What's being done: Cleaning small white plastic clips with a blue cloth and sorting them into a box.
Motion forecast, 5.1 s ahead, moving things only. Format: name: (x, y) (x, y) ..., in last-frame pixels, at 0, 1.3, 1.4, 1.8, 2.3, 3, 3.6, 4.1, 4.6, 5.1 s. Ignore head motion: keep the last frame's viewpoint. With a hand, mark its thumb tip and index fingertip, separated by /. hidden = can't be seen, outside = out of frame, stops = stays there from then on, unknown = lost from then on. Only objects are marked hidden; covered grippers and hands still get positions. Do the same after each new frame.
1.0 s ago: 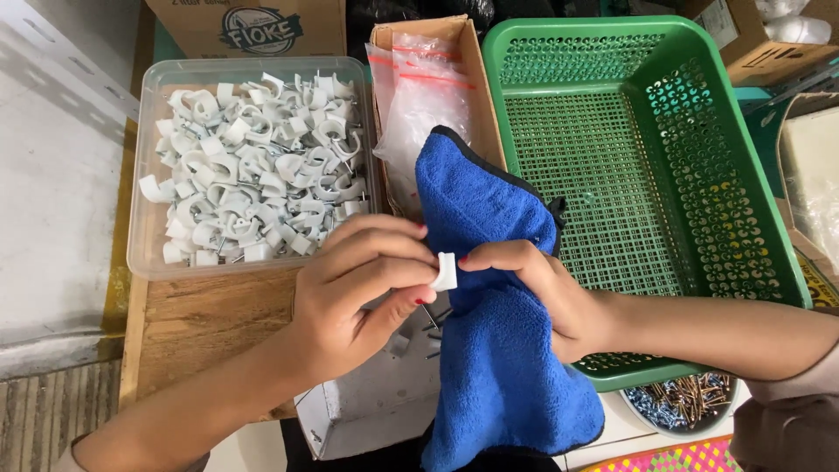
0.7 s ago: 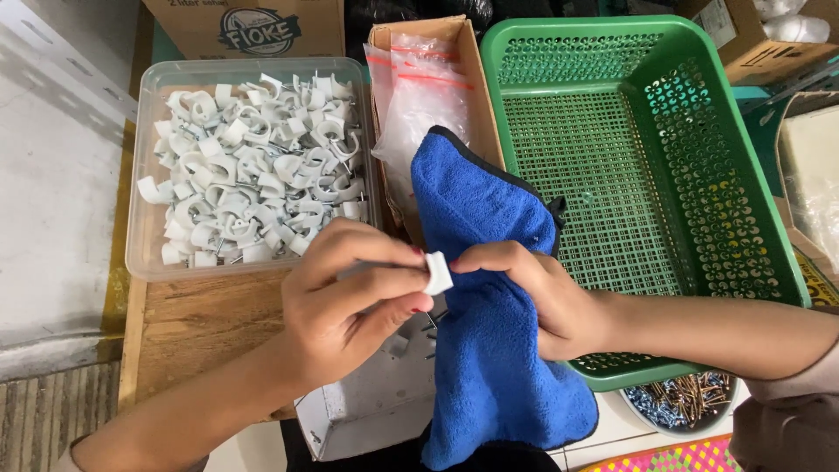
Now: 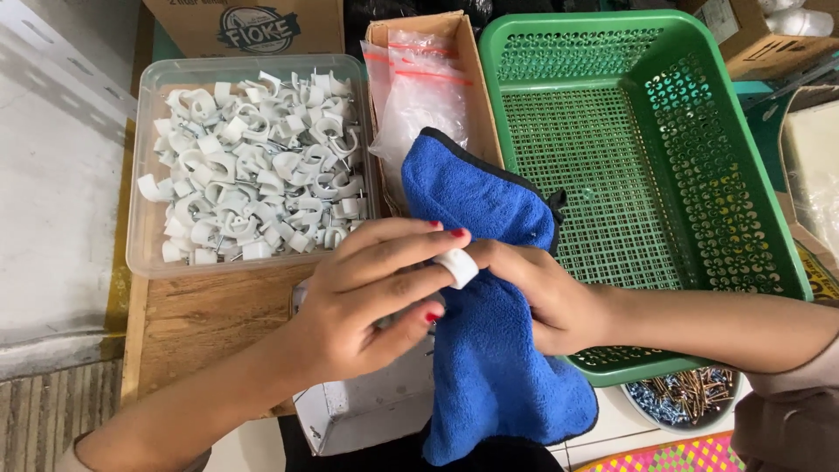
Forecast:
white plastic cable clip: (456, 267) (459, 304) (462, 315) (456, 292) (453, 292) (450, 293) (450, 292) (453, 301) (450, 290) (455, 283)
left hand: (437, 304)/(458, 276) (449, 326)/(443, 329) (448, 331)/(443, 334) (442, 293)/(447, 292) (447, 310)/(454, 303) (436, 296)/(398, 320) (417, 328)/(445, 293) (422, 299)/(462, 271) (436, 304)/(453, 259) (388, 283)/(428, 259)
right hand: (494, 318)/(458, 277) (475, 330)/(485, 328) (465, 331)/(513, 317) (498, 293)/(456, 302) (478, 312)/(511, 312) (479, 317)/(462, 311) (480, 312)/(464, 310) (482, 314)/(456, 309) (486, 318)/(464, 310) (495, 322)/(467, 308)

